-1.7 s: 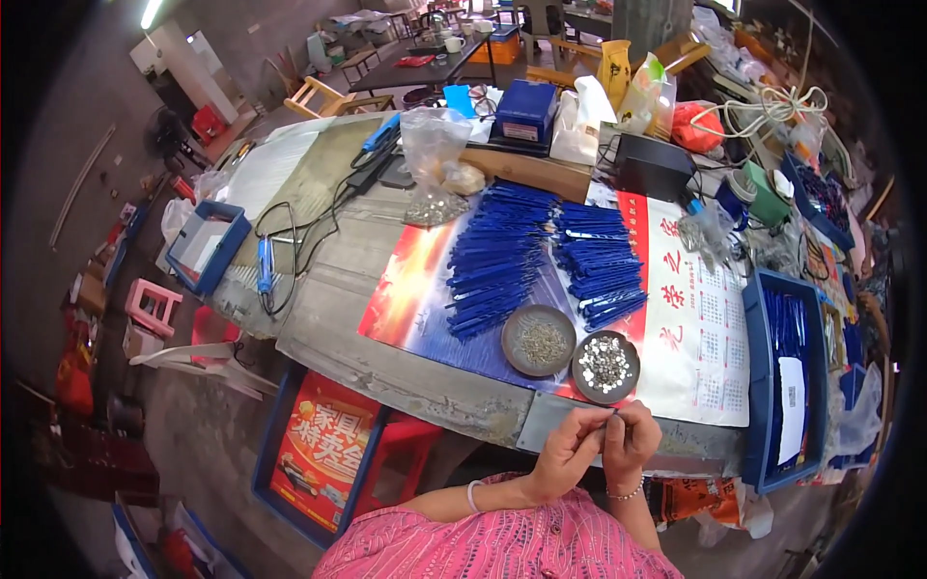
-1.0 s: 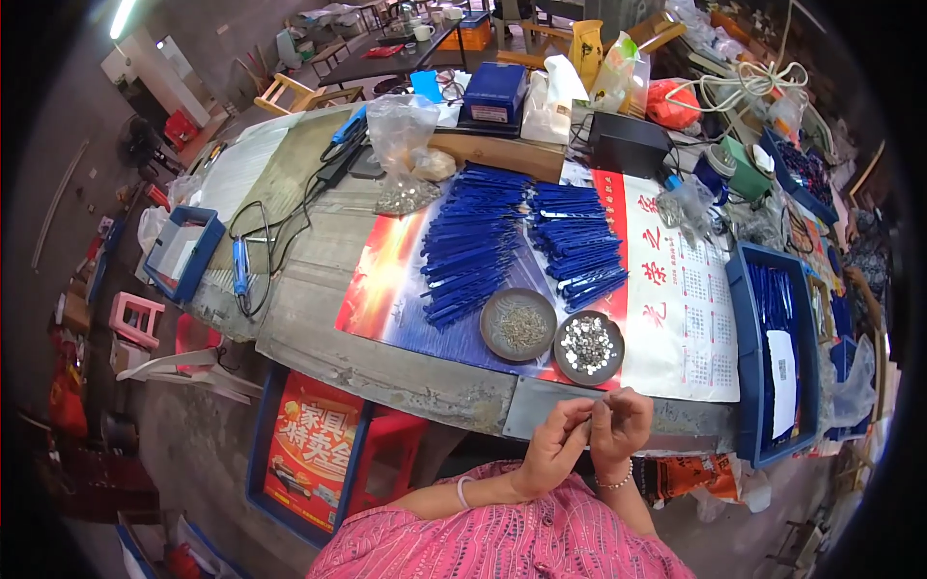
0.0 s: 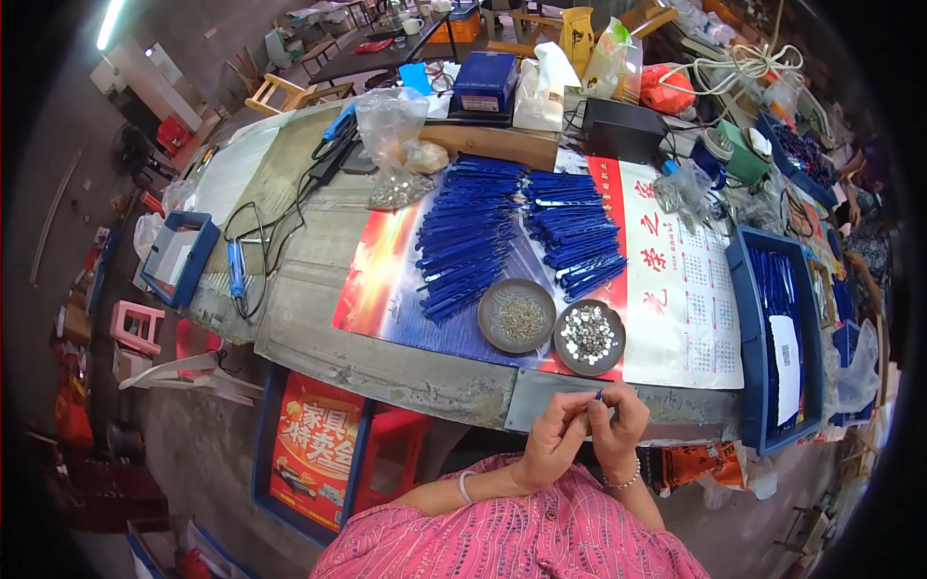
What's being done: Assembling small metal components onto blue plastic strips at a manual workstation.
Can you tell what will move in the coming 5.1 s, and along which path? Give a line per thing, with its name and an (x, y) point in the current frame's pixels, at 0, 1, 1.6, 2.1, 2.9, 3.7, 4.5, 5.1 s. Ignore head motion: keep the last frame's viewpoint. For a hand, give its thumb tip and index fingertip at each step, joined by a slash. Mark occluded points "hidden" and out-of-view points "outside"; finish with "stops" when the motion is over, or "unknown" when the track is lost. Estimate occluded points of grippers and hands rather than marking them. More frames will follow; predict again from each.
blue plastic strip: (598, 397) (596, 401) (598, 397) (591, 398) (586, 412) (576, 415) (561, 422) (294, 458)
left hand: (584, 418)/(590, 398) (581, 422)/(587, 404) (574, 425)/(580, 402) (564, 425)/(568, 406) (564, 435)/(570, 416) (558, 437)/(562, 419) (558, 439)/(562, 420) (305, 464)/(304, 455)
right hand: (595, 398)/(601, 402) (596, 404)/(615, 399) (583, 406)/(591, 404) (578, 414)/(589, 409) (590, 407)/(587, 408) (571, 424)/(578, 419) (575, 417)/(577, 417) (487, 433)/(486, 431)

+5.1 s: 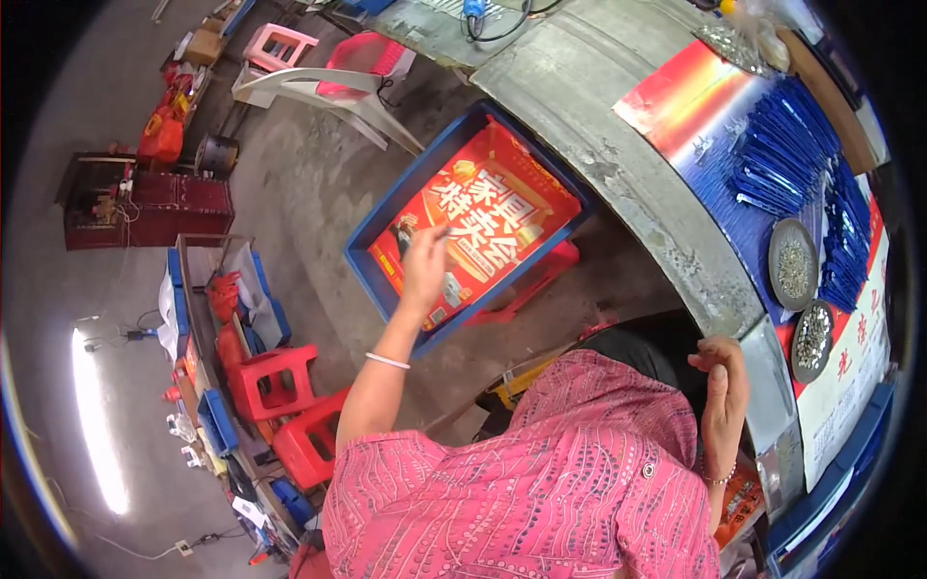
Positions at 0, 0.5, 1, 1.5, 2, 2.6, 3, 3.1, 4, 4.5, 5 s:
blue plastic strip: (453, 232) (454, 295) (454, 309) (449, 314) (449, 314) (449, 314) (449, 314) (449, 314) hidden hidden hidden
left hand: (445, 241)/(448, 230) (456, 297)/(456, 289) (463, 311)/(463, 304) (449, 297)/(449, 293) (539, 394)/(537, 404) (519, 412)/(512, 416) (444, 306)/(442, 308) (433, 312)/(432, 312) (723, 224)/(735, 216) (733, 208)/(734, 201) (710, 212)/(721, 203)
right hand: (722, 360)/(710, 352) (668, 376)/(676, 366) (640, 367)/(653, 354) (647, 373)/(658, 354) (678, 390)/(688, 370) (674, 404)/(684, 383) (641, 402)/(650, 382) (641, 403)/(649, 383) (678, 407)/(693, 395) (691, 413)/(702, 399) (678, 411)/(688, 396)

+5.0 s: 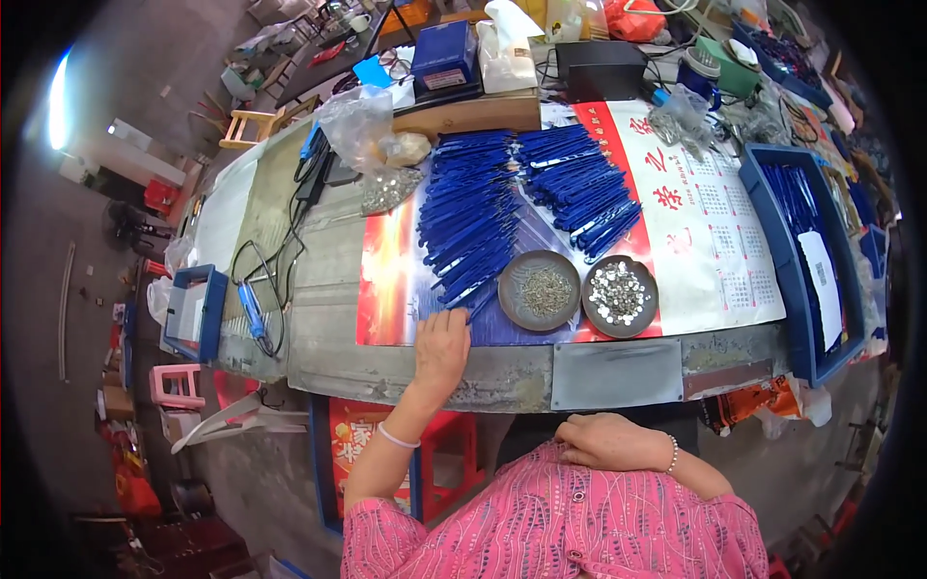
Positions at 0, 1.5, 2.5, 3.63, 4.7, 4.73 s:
blue plastic strip: (479, 304) (529, 390) (537, 392) (561, 420) (557, 396) (557, 396)
left hand: (465, 328)/(463, 317) (537, 396)/(531, 378) (544, 398)/(546, 381) (566, 431)/(553, 414) (567, 399)/(565, 387) (567, 398)/(565, 387)
right hand: (566, 459)/(569, 441) (561, 296)/(558, 287) (564, 283)/(560, 275) (565, 413)/(565, 404) (641, 340)/(636, 324) (641, 340)/(637, 324)

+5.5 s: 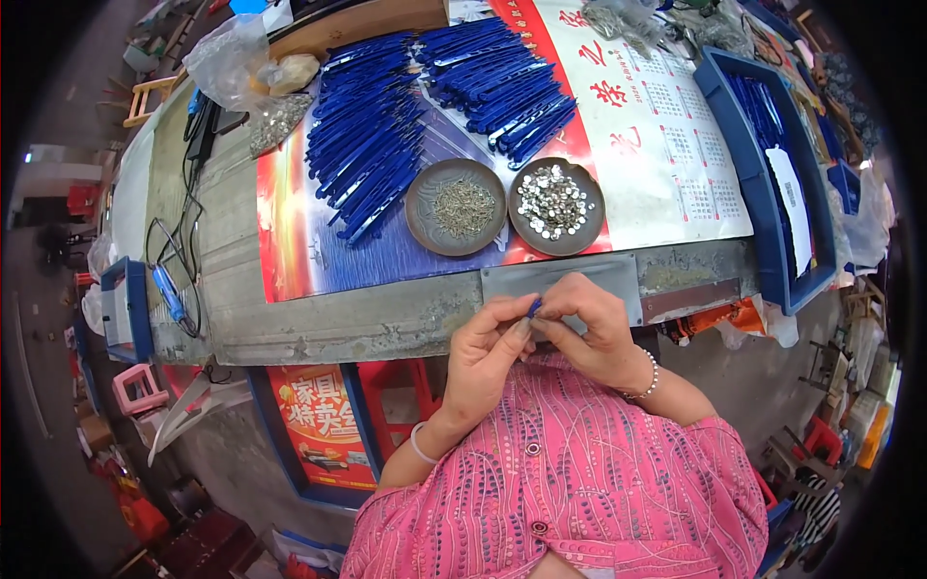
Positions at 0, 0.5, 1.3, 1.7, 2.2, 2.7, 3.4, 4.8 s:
blue plastic strip: (532, 310) (537, 314) (557, 305) (553, 311) (548, 317) (545, 311) (568, 325) (533, 272)
left hand: (524, 327)/(534, 299) (531, 335)/(530, 310) (549, 333)/(552, 303) (556, 333)/(561, 304) (542, 335)/(540, 324) (537, 330)/(531, 308) (556, 349)/(555, 332) (590, 278)/(613, 266)
right hand: (540, 322)/(547, 315) (541, 327)/(551, 312) (547, 311)/(560, 315) (569, 283)/(578, 289) (564, 300)/(611, 228) (565, 312)/(580, 298) (576, 328)/(580, 339) (637, 301)/(642, 306)

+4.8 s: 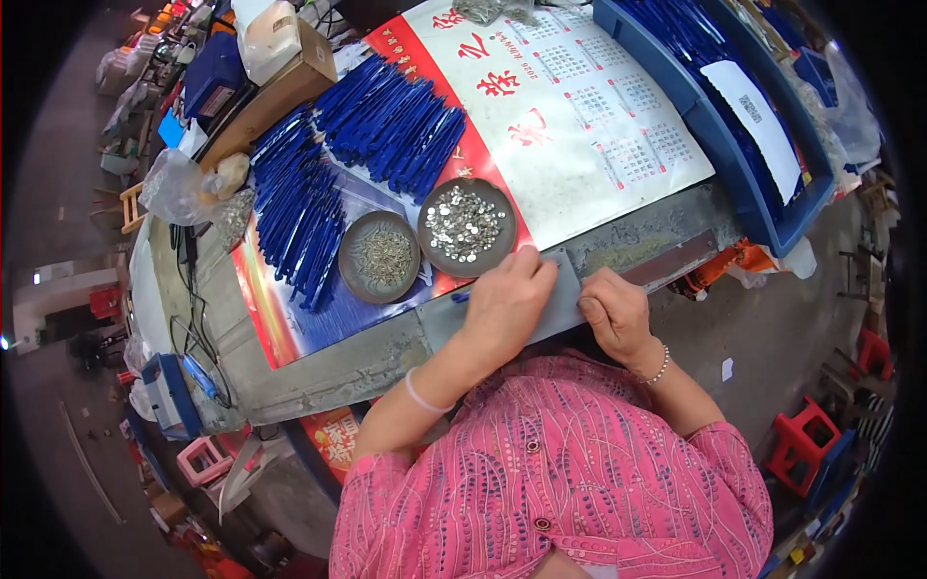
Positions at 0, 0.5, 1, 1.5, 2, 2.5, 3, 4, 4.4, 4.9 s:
blue plastic strip: (463, 298) (498, 327) (431, 367) (431, 369) (441, 380) (435, 369) (440, 368) (435, 370) (446, 394) (375, 498)
left hand: (525, 287)/(546, 268) (506, 327)/(513, 301) (485, 348)/(471, 317) (487, 347)/(471, 321) (491, 357)/(482, 340) (488, 357)/(481, 341) (488, 358)/(477, 333) (482, 365)/(473, 347) (472, 375)/(458, 358) (397, 480)/(395, 476)
right hand: (578, 299)/(590, 300) (524, 331)/(532, 317) (479, 331)/(494, 322) (479, 330)/(496, 324) (480, 329)/(498, 324) (479, 334)/(495, 331) (479, 338)/(495, 333) (487, 344)/(485, 339) (489, 338)/(490, 342) (409, 434)/(420, 413)

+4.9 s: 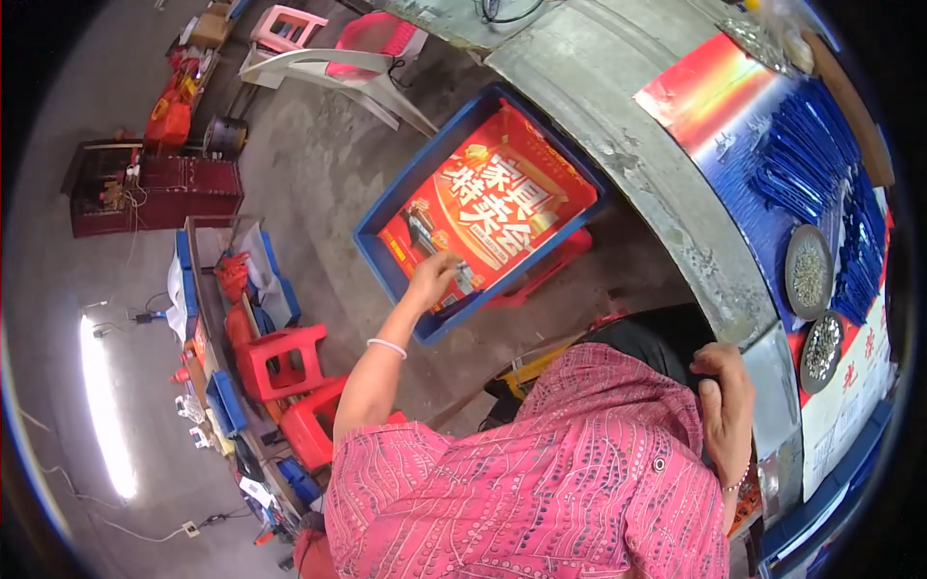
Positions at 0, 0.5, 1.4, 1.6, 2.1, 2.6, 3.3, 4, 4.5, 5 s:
blue plastic strip: (456, 272) (462, 290) hidden hidden hidden hidden hidden (455, 311) stops
blue plastic strip: hidden hidden hidden hidden (769, 217) (749, 311) (764, 315) (811, 408) (816, 439) (801, 424)
left hand: (455, 269)/(459, 263) (464, 292)/(463, 286) (778, 216)/(790, 207) (776, 208)/(785, 201) (760, 226)/(764, 216) (742, 321)/(744, 315) (756, 318)/(759, 309) (754, 578)/(761, 570) outside outside
right hand: (710, 375)/(709, 363) (671, 389)/(682, 370) (705, 425)/(715, 413) (706, 424)/(717, 411) (787, 375)/(796, 364) (804, 292)/(807, 292) (810, 287)/(816, 278) (845, 422)/(845, 408) (831, 439)/(824, 432) (826, 429)/(820, 422)

